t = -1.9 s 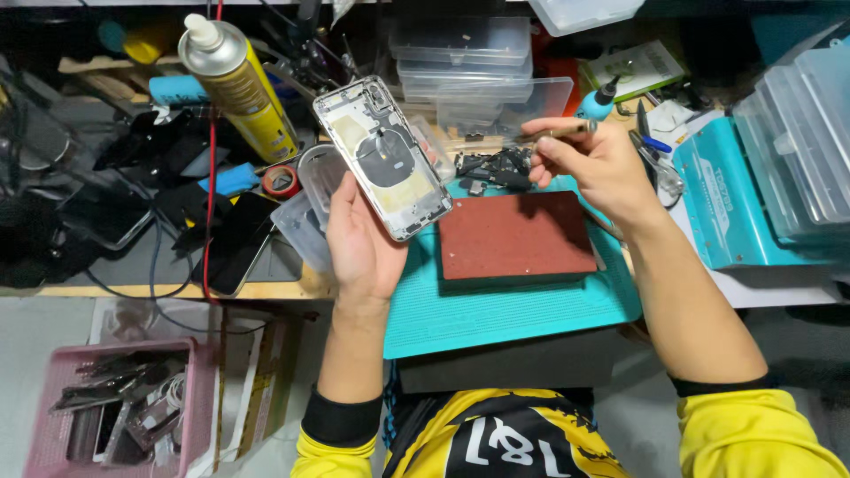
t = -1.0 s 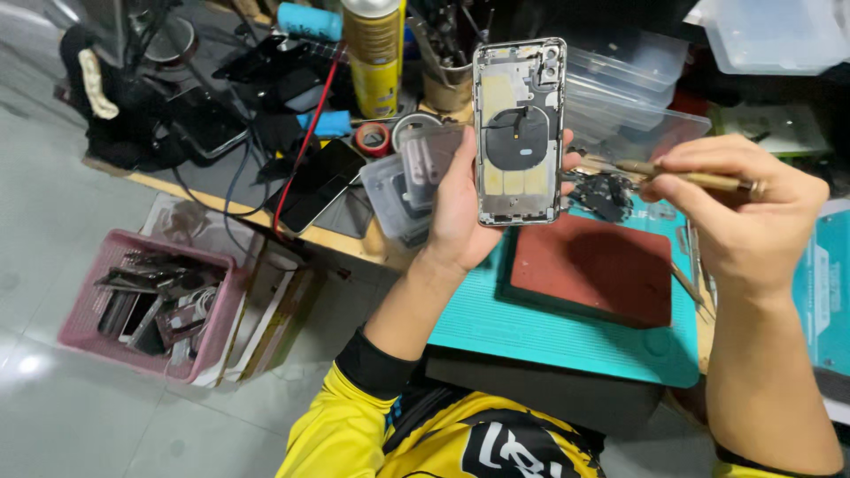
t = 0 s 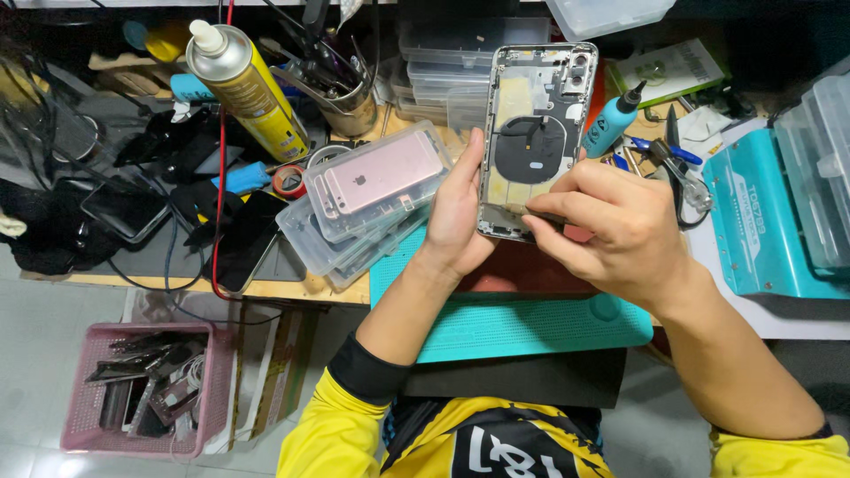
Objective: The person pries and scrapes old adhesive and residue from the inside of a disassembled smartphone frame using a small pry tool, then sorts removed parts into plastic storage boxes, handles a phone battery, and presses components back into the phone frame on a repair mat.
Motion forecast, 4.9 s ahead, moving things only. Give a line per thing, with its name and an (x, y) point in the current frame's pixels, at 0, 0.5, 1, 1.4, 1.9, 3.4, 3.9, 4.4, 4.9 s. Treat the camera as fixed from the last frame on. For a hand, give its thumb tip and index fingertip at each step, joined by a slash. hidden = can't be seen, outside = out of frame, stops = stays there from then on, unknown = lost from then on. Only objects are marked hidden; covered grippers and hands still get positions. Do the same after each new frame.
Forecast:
smartphone housing frame: (534, 143) (477, 159) (463, 170) (451, 177) (444, 198) (414, 180) (409, 187) (404, 192) (407, 197)
brass-handled scraping tool: (545, 216) (477, 241) (461, 258) (456, 263) (428, 291) (423, 266) (422, 274) (410, 287) (428, 284)
left hand: (475, 134)/(534, 129) (418, 146)/(477, 141) (398, 160)/(469, 154) (390, 164)/(467, 164) (380, 187)/(441, 178) (358, 174)/(413, 162) (352, 179)/(415, 168) (345, 180)/(411, 171) (351, 187)/(423, 175)
right hand: (532, 218)/(533, 206) (468, 244)/(467, 229) (450, 259)/(448, 242) (446, 264)/(441, 251) (428, 294)/(416, 282) (398, 270)/(399, 257) (396, 281)/(399, 257) (396, 293)/(392, 277) (412, 289)/(407, 274)

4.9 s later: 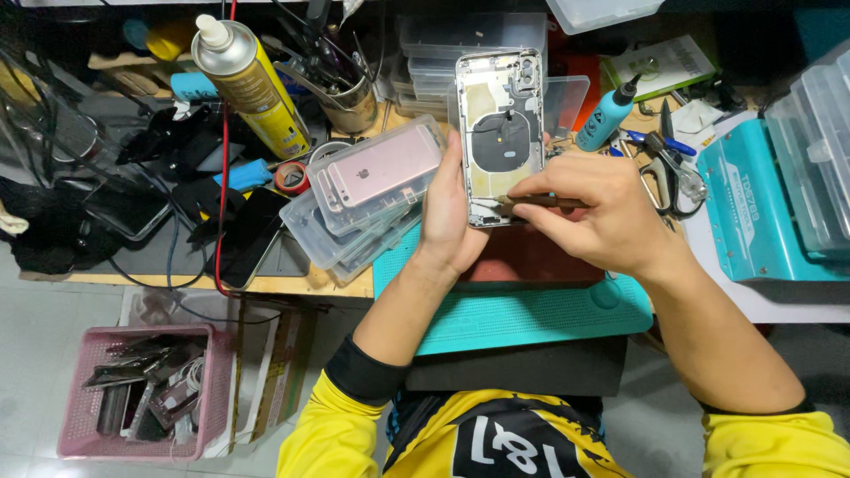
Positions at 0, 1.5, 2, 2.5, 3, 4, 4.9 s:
smartphone housing frame: (502, 137) (480, 149) (532, 143) (565, 159) (563, 171) (514, 179) (514, 191)
brass-handled scraping tool: (538, 202) (564, 198) (624, 185) hidden hidden hidden hidden
curved metal tweezers: hidden hidden (614, 218) (626, 217) (624, 222) (595, 214) (596, 233)
left hand: (452, 131)/(517, 116) (486, 180)/(497, 131) (542, 170)/(547, 132) (579, 182)/(575, 147) (575, 198)/(575, 161) (496, 195)/(530, 165) (497, 212)/(531, 184)
right hand: (521, 209)/(518, 194) (545, 201)/(544, 185) (620, 192)/(625, 183) (626, 224)/(624, 216) (630, 238)/(635, 224) (590, 216)/(595, 206) (580, 231)/(583, 216)

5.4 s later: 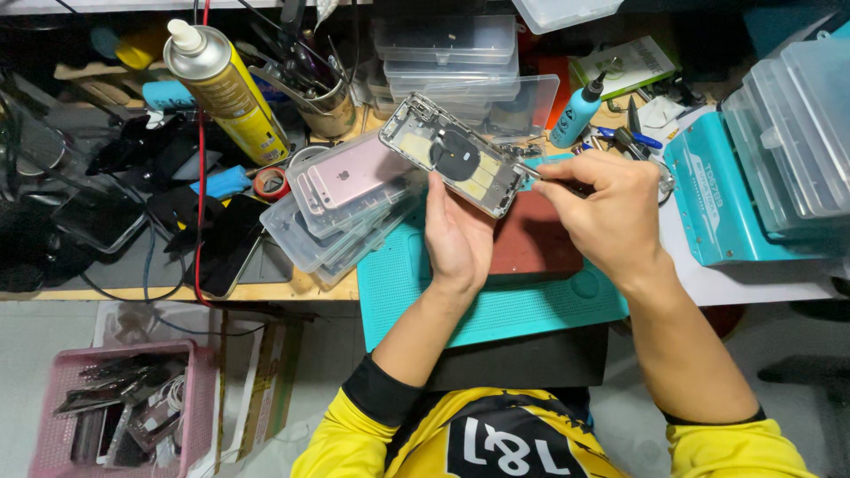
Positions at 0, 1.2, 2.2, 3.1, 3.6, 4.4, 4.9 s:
smartphone housing frame: (454, 155) (442, 145) (422, 145) (409, 148) (440, 146) (495, 162) (465, 157)
curved metal tweezers: (547, 178) (522, 188) (549, 145) (501, 145) (515, 115) (551, 127) (565, 131)
left hand: (431, 174)/(465, 140) (415, 162)/(461, 135) (384, 151)/(438, 124) (367, 142)/(414, 131) (394, 139)/(431, 126) (488, 177)/(485, 123) (456, 169)/(450, 120)
right hand: (539, 182)/(544, 164) (529, 196)/(518, 182) (547, 149)/(549, 142) (511, 150)/(502, 136) (511, 128)/(505, 102) (522, 141)/(515, 136) (531, 151)/(525, 145)

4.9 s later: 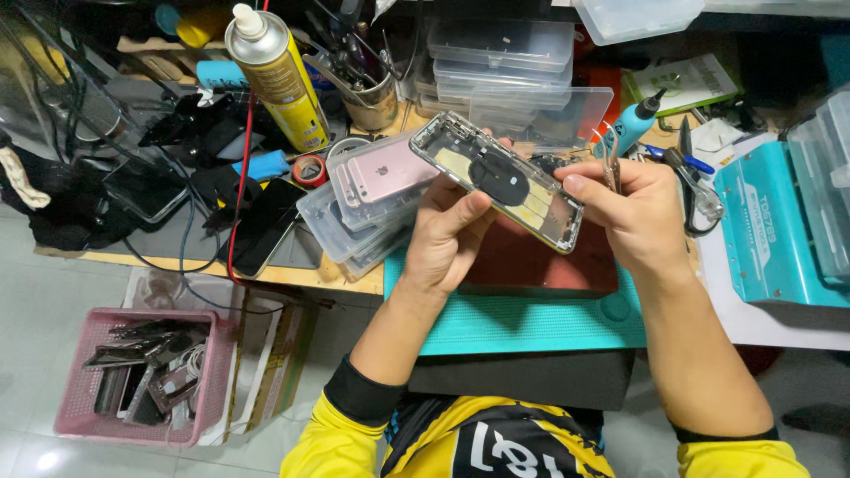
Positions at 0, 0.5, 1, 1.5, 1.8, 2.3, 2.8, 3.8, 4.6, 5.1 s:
smartphone housing frame: (497, 182) (504, 189) (501, 194) (493, 195) (486, 190) (454, 177) (465, 167) (506, 156) (561, 156) (519, 203)
curved metal tweezers: (612, 165) (613, 161) (563, 181) (541, 191) (532, 194) (561, 178) (564, 177) (580, 160) (620, 238) (641, 158)
left hand: (485, 197)/(484, 140) (510, 225)/(485, 140) (510, 231)/(483, 151) (494, 213)/(484, 155) (489, 212)/(476, 145) (445, 183)/(453, 142) (444, 161)/(466, 144) (467, 145)/(507, 131) (543, 239)/(511, 137) (505, 221)/(498, 135)
right hand: (571, 181)/(564, 174) (574, 181)/(566, 173) (566, 199)/(561, 161) (547, 203)/(548, 186) (550, 206)/(543, 190) (567, 186)/(565, 172) (567, 187)/(556, 173) (575, 166)/(570, 159) (621, 162)/(601, 149) (629, 155)/(610, 133)

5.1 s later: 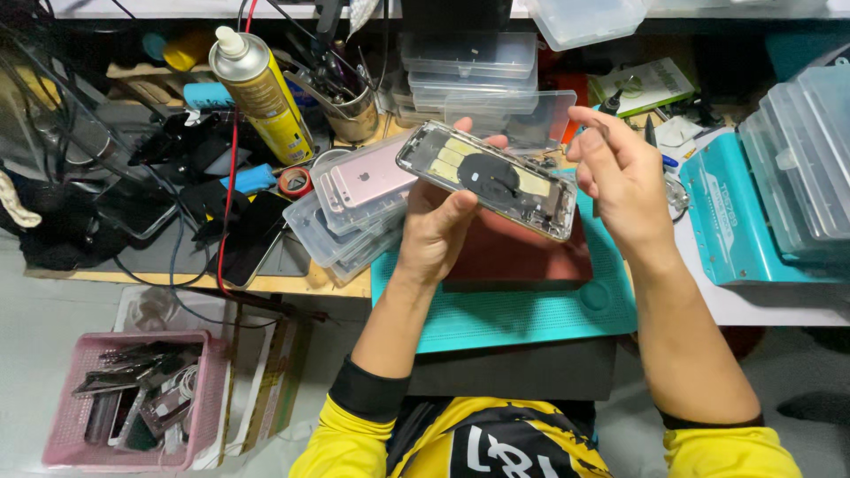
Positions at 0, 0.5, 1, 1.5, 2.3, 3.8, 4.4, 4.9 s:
smartphone housing frame: (486, 181) (515, 230) (520, 215) (521, 198) (516, 203) (530, 200) (480, 171) (539, 175)
brass-handled scraping tool: hidden hidden hidden hidden hidden hidden (641, 174) (627, 141)
curved metal tweezers: (598, 135) (578, 167) (586, 160) (608, 182) (598, 196) (595, 218) hidden hidden
left hand: (472, 195)/(465, 120) (492, 238)/(521, 189) (514, 230)/(514, 154) (527, 212)/(515, 145) (461, 166)/(551, 163) (502, 174)/(532, 170) (450, 157)/(480, 146) (538, 144)/(549, 127)
right hand: (585, 132)/(568, 115) (533, 172)/(537, 180) (571, 158)/(551, 150) (611, 179)/(620, 196) (585, 206)/(596, 199) (602, 233)/(611, 230) (642, 197)/(641, 193) (602, 138)/(606, 163)

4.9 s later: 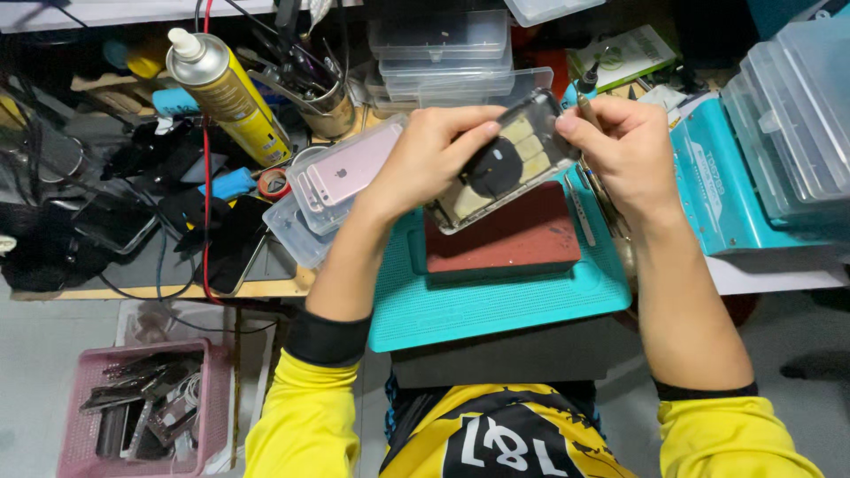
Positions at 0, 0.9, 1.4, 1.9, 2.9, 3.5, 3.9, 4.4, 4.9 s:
smartphone housing frame: (502, 162) (494, 164) (494, 164) (504, 162) (530, 138) (528, 202) (527, 214) (501, 217) (498, 215)
brass-handled scraping tool: (590, 119) (556, 143) (585, 149) (554, 145) (596, 135) hidden hidden hidden hidden
clear plastic box with hinged lid: (489, 130) (491, 131) (496, 153) (510, 148) (530, 137) (531, 183) (527, 194) (524, 183) (519, 180)
left hand: (493, 130)/(505, 110) (464, 101)/(464, 65) (491, 155)/(485, 136) (496, 122)/(510, 113) (499, 126)/(525, 102) (505, 144)/(527, 121) (519, 138)/(517, 130) (512, 121)/(510, 119) (509, 121)/(504, 123)
right hand: (562, 118)/(569, 144) (539, 139)/(550, 141) (564, 175)/(580, 171) (551, 158)/(568, 162) (577, 152)/(592, 122) (608, 207)/(607, 167) (598, 222)/(595, 197) (486, 201)/(497, 183) (494, 184)/(501, 182)

